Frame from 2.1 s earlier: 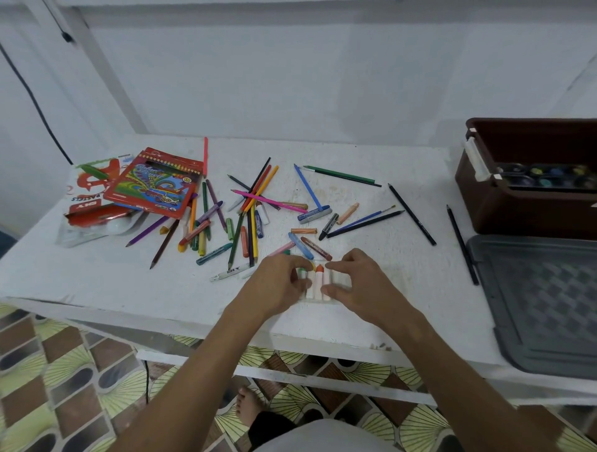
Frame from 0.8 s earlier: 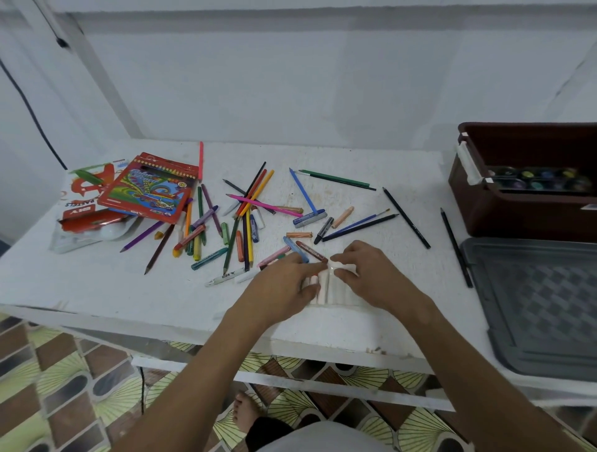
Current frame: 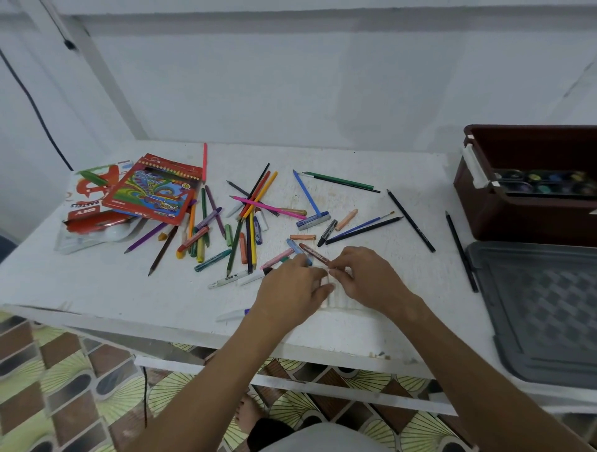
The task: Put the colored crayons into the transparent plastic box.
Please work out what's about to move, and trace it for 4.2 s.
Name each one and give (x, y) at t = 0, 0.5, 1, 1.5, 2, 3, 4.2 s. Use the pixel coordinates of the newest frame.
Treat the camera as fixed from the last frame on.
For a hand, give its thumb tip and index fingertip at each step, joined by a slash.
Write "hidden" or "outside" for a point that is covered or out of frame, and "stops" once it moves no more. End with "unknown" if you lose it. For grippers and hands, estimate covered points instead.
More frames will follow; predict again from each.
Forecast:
white crayon with blue tip: (262, 220) (262, 220) (262, 220) (264, 227) (266, 234) (326, 286) (326, 288)
white crayon with brown tip: hidden hidden hidden hidden (306, 238) (337, 287) (335, 290)
left hand: (334, 280)/(328, 272) (301, 282)/(301, 270) (236, 221)/(236, 217) (236, 208)/(220, 216) (263, 237)/(255, 247) (338, 284)/(338, 274) (330, 298)/(327, 263)
right hand: (329, 266)/(326, 260) (321, 290)/(319, 277) (279, 233)/(280, 226) (257, 216)/(266, 216) (300, 238)/(300, 235) (339, 282)/(337, 278) (333, 298)/(334, 275)

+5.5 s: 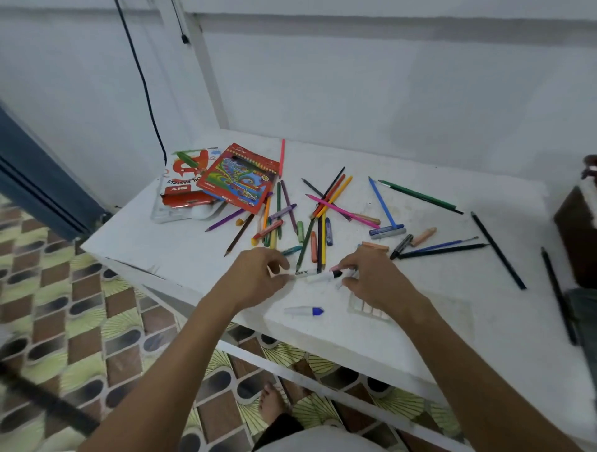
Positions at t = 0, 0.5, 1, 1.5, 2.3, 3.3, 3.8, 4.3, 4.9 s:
white crayon with dark blue tip: (304, 311) (306, 294) (388, 289) (416, 307) (418, 311) (415, 305) stops
white crayon with dark green tip: (347, 274) (347, 270) (431, 301) (427, 315) (428, 315) (428, 313) (423, 308) stops
left hand: (289, 275)/(290, 267) (309, 296)/(309, 284) (386, 292)/(387, 277) (430, 311)/(416, 299) (425, 313)/(422, 283) (423, 311)/(416, 278) (409, 313)/(402, 275) (346, 256)/(347, 248) (262, 245)/(249, 233)
right hand: (342, 275)/(333, 263) (340, 269)/(337, 258) (421, 300)/(412, 287) (435, 326)/(415, 309) (428, 320)/(419, 300) (426, 322)/(429, 297) (419, 309)/(422, 290) (385, 286)/(387, 270) (320, 274)/(316, 264)

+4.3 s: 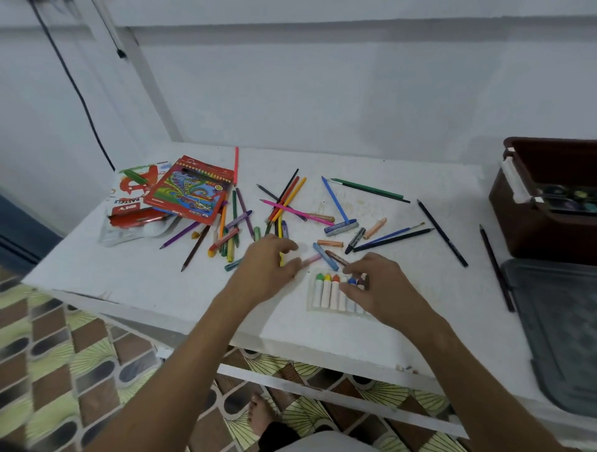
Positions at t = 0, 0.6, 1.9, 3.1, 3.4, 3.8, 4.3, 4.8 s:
white crayon with black tip: (278, 280) (278, 280) (404, 296) (393, 299) stops
white crayon with ochre tip: hidden (208, 248) (382, 294) stops
left hand: (299, 256)/(300, 247) (219, 255)/(206, 245) (390, 286)/(380, 284) (394, 307)/(390, 280) (398, 307)/(394, 279) (398, 302)/(394, 276) (233, 228)/(224, 231) (184, 197)/(185, 206)
right hand: (337, 281)/(339, 265) (277, 277)/(274, 267) (403, 294)/(404, 282) (395, 306)/(393, 288) (396, 308)/(392, 289) (395, 305)/(391, 284) (295, 254)/(293, 246) (221, 232)/(224, 217)

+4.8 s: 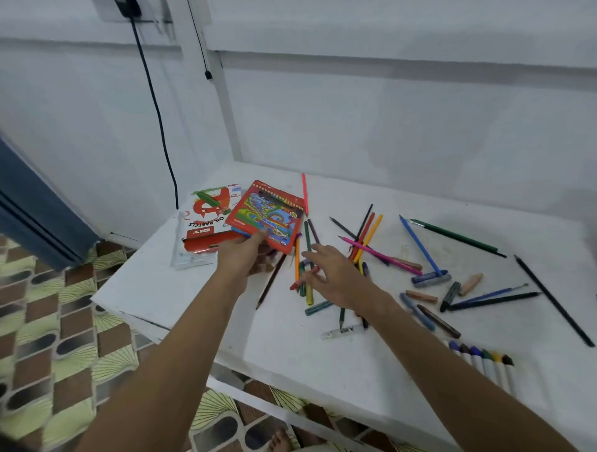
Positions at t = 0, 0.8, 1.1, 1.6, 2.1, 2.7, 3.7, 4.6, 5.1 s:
transparent plastic crayon tray: (471, 371) (471, 371) (471, 371) (471, 371) (471, 371) (471, 371) (472, 369) (464, 366) (457, 366)
white crayon with amber tip: hidden (264, 261) (259, 259) (394, 271) (585, 394) outside outside outside outside
white crayon with crimson tip: hidden hidden hidden (405, 279) (538, 375) (537, 385) (534, 380) (528, 377) hidden
left hand: (268, 229)/(264, 237) (271, 265)/(269, 271) (262, 260)/(259, 266) (389, 267)/(382, 265) (523, 358)/(509, 354) (524, 361)/(517, 368) (538, 396)/(525, 360) (447, 352)/(417, 320) (377, 317)/(369, 306)
right hand: (305, 271)/(304, 253) (278, 255)/(297, 258) (288, 256)/(301, 263) (416, 287)/(412, 288) (553, 388)/(551, 385) (551, 394)/(542, 385) (537, 393)/(530, 371) (524, 378)/(523, 350) (457, 401)/(451, 334)

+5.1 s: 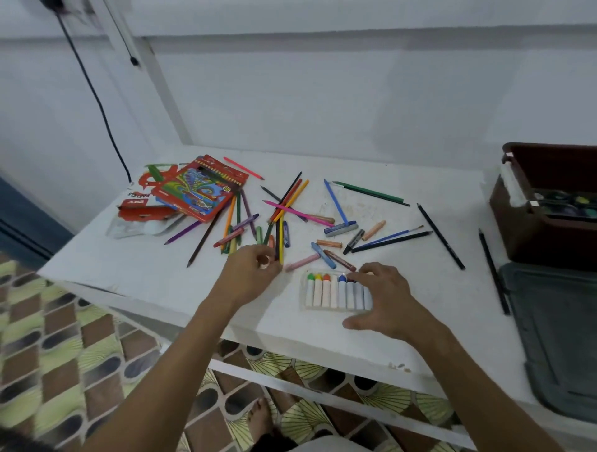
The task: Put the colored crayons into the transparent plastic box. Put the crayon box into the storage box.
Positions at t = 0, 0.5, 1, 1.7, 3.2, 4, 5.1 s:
transparent plastic crayon tray: (347, 294) (327, 284) (319, 283) (320, 282) (333, 283) (327, 290) (349, 304)
blue and red crayon box: (177, 186) (177, 186) (176, 196) (147, 167) (432, 290) (423, 300) (407, 309)
red colored pencil box: (201, 187) (201, 187) (207, 188) (225, 199) stops
left hand: (278, 260)/(276, 253) (200, 216)/(195, 210) (167, 190)/(168, 204) (115, 176)/(109, 188) (330, 303)/(331, 263) (327, 312)/(330, 268) (340, 327)/(343, 264)
right hand: (339, 319)/(345, 270) (317, 305)/(322, 257) (309, 304)/(315, 256) (310, 304)/(316, 256) (438, 321)/(420, 256) (429, 327)/(411, 265) (400, 337)/(409, 269)

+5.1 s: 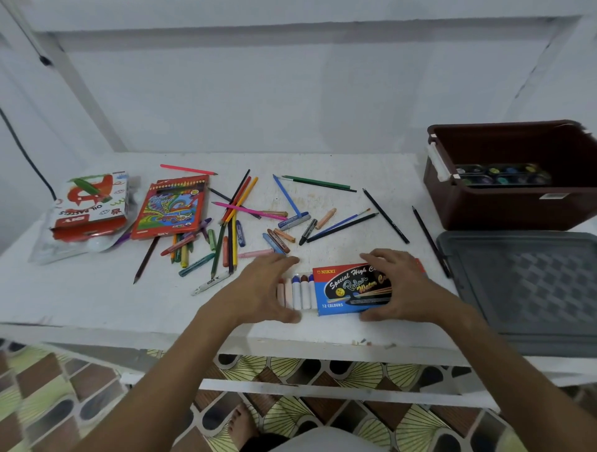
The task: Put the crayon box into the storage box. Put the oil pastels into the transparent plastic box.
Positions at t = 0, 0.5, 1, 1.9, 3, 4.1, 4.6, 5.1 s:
transparent plastic crayon tray: (310, 292) (307, 288) (297, 287) hidden hidden hidden hidden hidden
blue and red crayon box: (364, 287) (365, 285) (353, 285) (423, 200) (512, 193) (506, 198) (506, 198) hidden
red colored pencil box: (172, 207) (172, 207) (172, 207) (172, 207) (172, 207) (172, 207) (172, 207) (190, 212)
left hand: (303, 316)/(300, 254) (278, 312)/(263, 272) (291, 292)/(277, 278) (370, 214)/(368, 191) (480, 182)/(465, 181) (490, 175)/(482, 161) (330, 155)/(327, 152) (147, 214)/(140, 216)
right hand: (360, 314)/(361, 249) (379, 311)/(384, 253) (365, 309)/(410, 254) (462, 225)/(475, 200) (546, 196)/(545, 178) (532, 176)/(532, 169) (366, 153)/(363, 150) (193, 208)/(201, 198)

